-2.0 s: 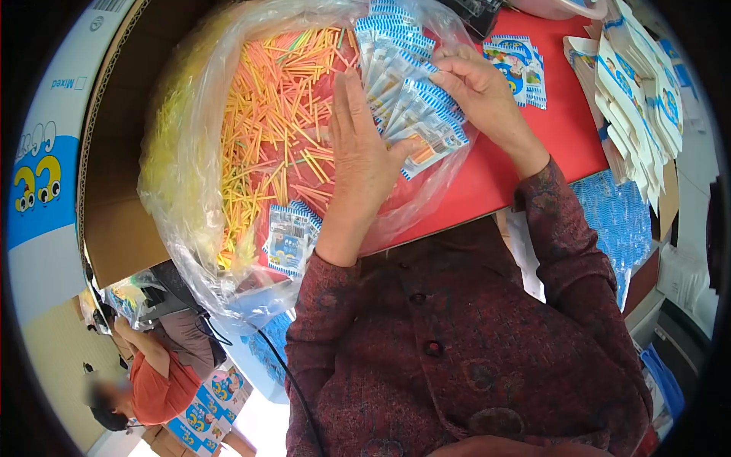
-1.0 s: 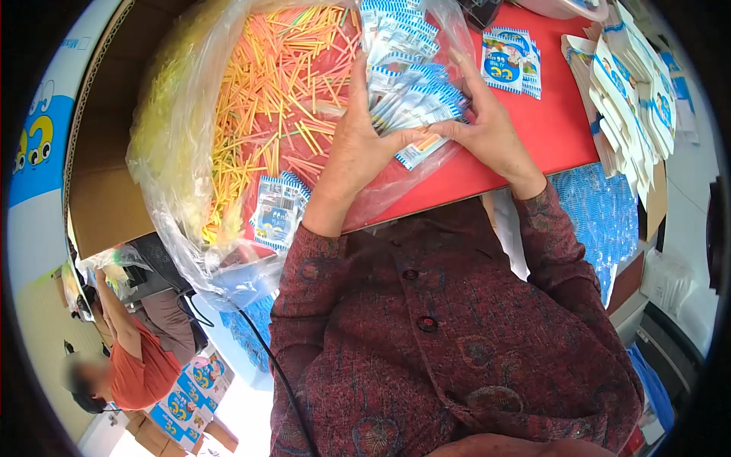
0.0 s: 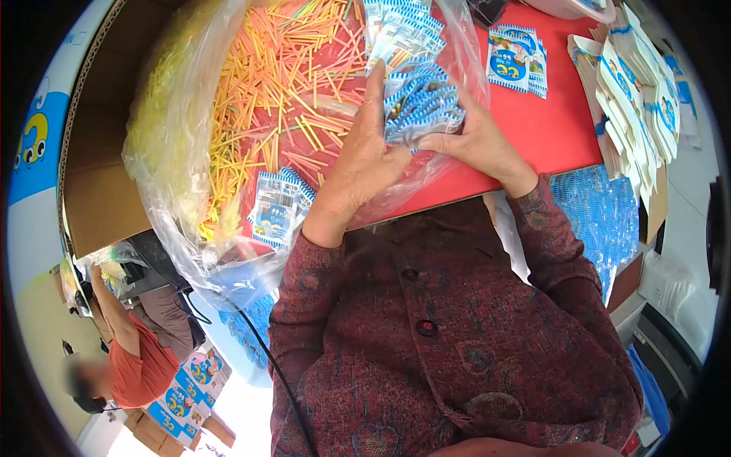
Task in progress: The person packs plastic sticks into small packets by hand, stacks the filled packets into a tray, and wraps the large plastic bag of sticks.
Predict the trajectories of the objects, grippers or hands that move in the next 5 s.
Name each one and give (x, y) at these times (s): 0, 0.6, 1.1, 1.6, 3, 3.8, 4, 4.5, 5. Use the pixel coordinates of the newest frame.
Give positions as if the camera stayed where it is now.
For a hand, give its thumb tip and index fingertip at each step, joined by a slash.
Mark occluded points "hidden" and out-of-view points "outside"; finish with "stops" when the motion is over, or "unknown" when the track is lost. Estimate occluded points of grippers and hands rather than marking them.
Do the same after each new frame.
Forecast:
stack of filled blue-and-white packets: (421, 105) (423, 112) (420, 107) (429, 117) (501, 171) (551, 294) (557, 288) (551, 277) (551, 278)
left hand: (407, 136)/(376, 64) (395, 128)/(395, 83) (415, 145)/(379, 76) (427, 145)/(393, 81) (426, 159)/(384, 87) (423, 154)/(415, 109) (418, 151)/(414, 111) (412, 148)/(413, 115) (409, 148)/(414, 117)
right hand: (422, 139)/(425, 82) (414, 142)/(420, 86) (404, 147)/(423, 70) (429, 154)/(459, 77) (480, 204)/(505, 158) (543, 298)/(547, 286) (550, 290)/(552, 281) (544, 274)/(551, 276) (538, 274)/(555, 274)

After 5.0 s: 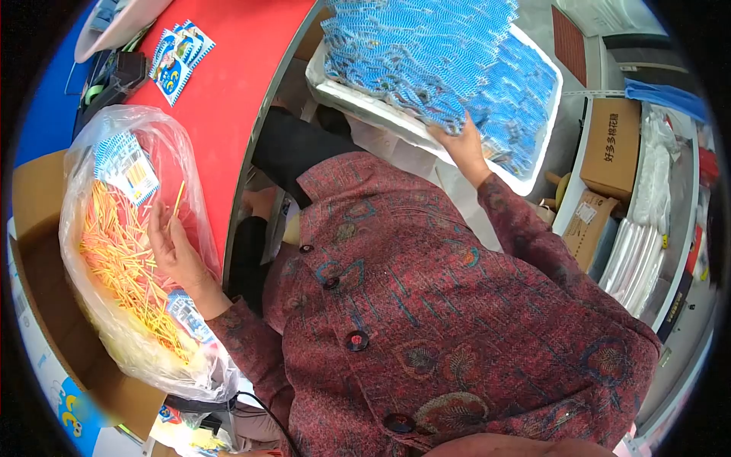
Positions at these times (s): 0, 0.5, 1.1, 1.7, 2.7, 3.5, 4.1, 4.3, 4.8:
stack of filled blue-and-white packets: (448, 114) (437, 103) hidden hidden hidden hidden hidden hidden hidden
stack of filled blue-and-white packets: (131, 171) (131, 171) (131, 171) (132, 163) (122, 178) (108, 185) (231, 149) (394, 87) (551, 50)
left hand: (171, 219)/(155, 201) (170, 220)/(155, 204) (114, 210)/(97, 204) (93, 176)/(93, 165) (79, 207)/(100, 173) (122, 207)/(102, 188) (239, 174)/(180, 130) (357, 146)/(290, 71) (291, 113)/(245, 74)
right hand: (429, 127)/(450, 106) (436, 128)/(452, 103) (144, 193)/(140, 169) (124, 168)/(117, 133) (122, 205)/(110, 167) (108, 213)/(97, 183) (236, 183)/(224, 128) (391, 109)/(382, 77) (547, 48)/(550, 48)

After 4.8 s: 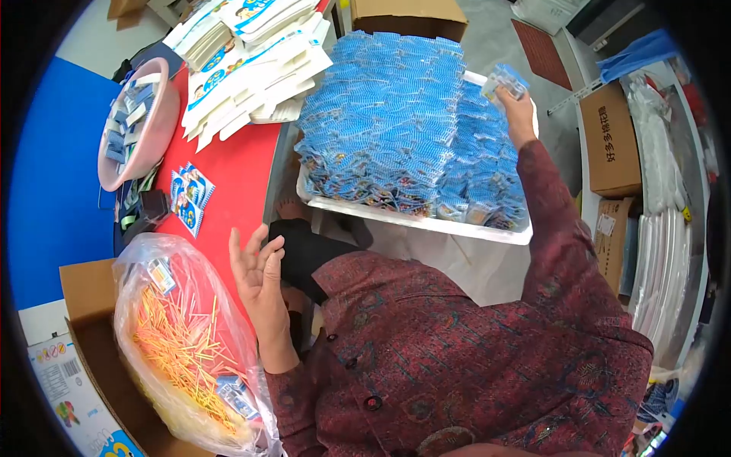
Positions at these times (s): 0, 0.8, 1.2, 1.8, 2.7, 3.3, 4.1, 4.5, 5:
stack of filled blue-and-white packets: (505, 86) (474, 71) stops
stack of filled blue-and-white packets: (161, 275) (161, 275) (161, 275) (161, 275) (159, 257) (149, 258) (151, 289) (153, 281) (192, 287)
left hand: (273, 255)/(236, 228) (269, 261)/(247, 240) (267, 267)/(249, 247) (239, 290)/(222, 271) (152, 269)/(145, 266) (139, 263)/(140, 261) (126, 309)/(137, 284) (147, 303)/(149, 292) (204, 311)/(190, 296)
right hand: (500, 87)/(504, 84) (467, 75)/(468, 69) (467, 77)/(475, 74) (483, 76)/(486, 63) (161, 283)/(156, 260) (146, 277)/(143, 262) (156, 297)/(139, 283) (154, 290)/(146, 278) (192, 296)/(186, 285)

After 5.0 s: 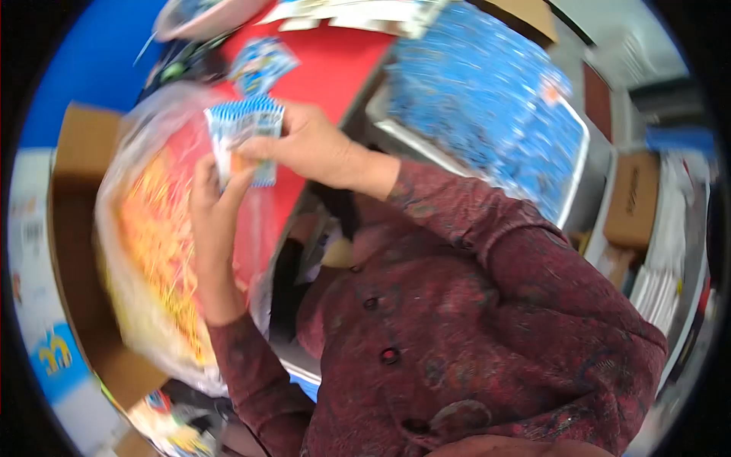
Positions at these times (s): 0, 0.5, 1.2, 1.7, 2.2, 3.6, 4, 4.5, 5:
stack of filled blue-and-white packets: (246, 139) (566, 115) (551, 97) (547, 98) (545, 95) hidden hidden hidden hidden
stack of empty blue-and-white packets: (214, 309) (214, 309) (214, 309) (214, 309) (214, 309) (214, 309) (231, 287) (226, 292) (224, 288)
large clear plastic bag of colored sticks: (160, 240) (160, 240) (160, 240) (160, 240) (160, 240) (188, 252) (179, 269) (188, 266) (195, 290)
left hand: (247, 173)/(234, 152) (256, 165)/(253, 146) (278, 160)/(278, 147) (286, 156)/(286, 147) (284, 159)/(283, 150) (226, 306)/(198, 300) (240, 304)/(196, 297) (239, 316)/(193, 311) (230, 320)/(196, 307)
right hand: (250, 141)/(244, 129) (564, 114)/(562, 107) (560, 97)/(574, 98) (565, 104)/(567, 104) (562, 93)/(562, 88) (232, 157)/(241, 142) (149, 205)/(154, 208) (188, 139)/(190, 132) (233, 276)/(215, 279)

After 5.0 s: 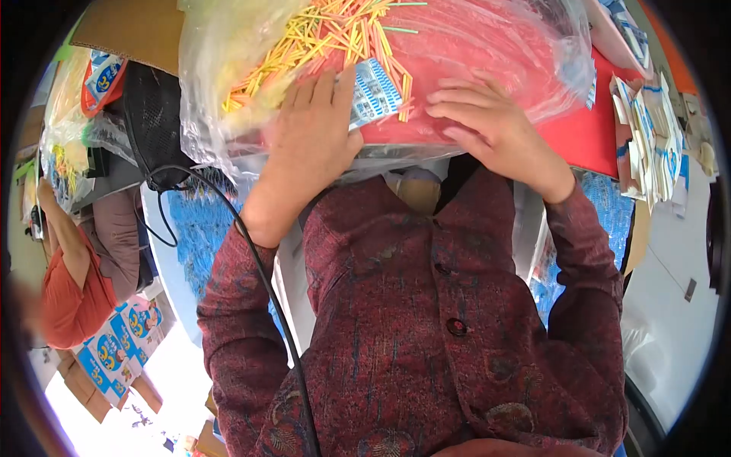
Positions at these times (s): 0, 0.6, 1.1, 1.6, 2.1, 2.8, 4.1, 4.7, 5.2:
stack of empty blue-and-white packets: (370, 94) (359, 79) (211, 20) (178, 16) (444, 57) (408, 51) stops
large clear plastic bag of colored sticks: (337, 51) (338, 69) (344, 12) (352, 1) (355, 6) outside outside outside outside
left hand: (351, 122)/(354, 66) (333, 100)/(338, 60) (228, 49)/(206, 18) (198, 37)/(171, 15) (419, 74)/(429, 46) outside unknown
right hand: (458, 120)/(444, 94) (447, 145)/(434, 120) (427, 1)/(426, 1) (455, 39)/(444, 21) (468, 154)/(453, 131) unknown

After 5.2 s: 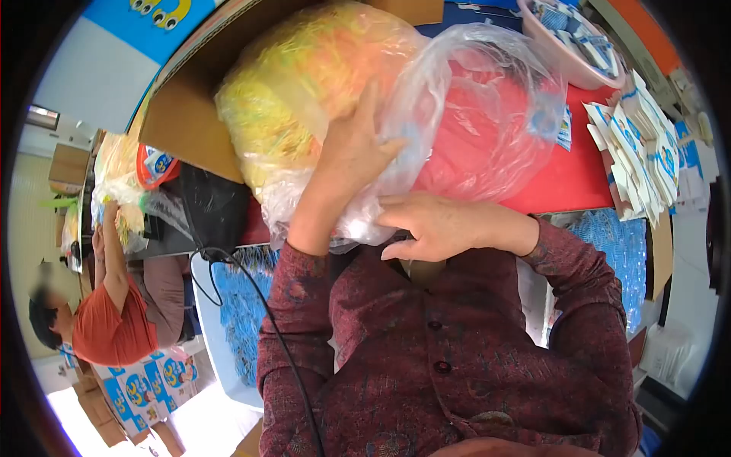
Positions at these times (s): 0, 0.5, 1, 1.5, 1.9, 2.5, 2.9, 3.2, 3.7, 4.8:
large clear plastic bag of colored sticks: (348, 109) (348, 111) (330, 123) (324, 156) (345, 151) (364, 137) (362, 150) (347, 148) (346, 145) (337, 116)
left hand: (390, 137)/(388, 96) (394, 202)/(399, 188) (327, 156)/(327, 135) (349, 185)/(357, 166) (310, 150)/(318, 134) (377, 252)/(394, 239) (381, 263)/(375, 229) (303, 241)/(272, 215) (405, 223)/(413, 210) (408, 181)/(416, 175)
right hand: (388, 239)/(371, 221) (471, 108)/(466, 95) (411, 144)/(399, 142) (444, 175)/(426, 189) (385, 148)/(379, 138) (427, 237)/(410, 216) (485, 142)/(502, 103) (510, 160)/(528, 130) (520, 164)/(519, 142) (413, 223)/(414, 210)

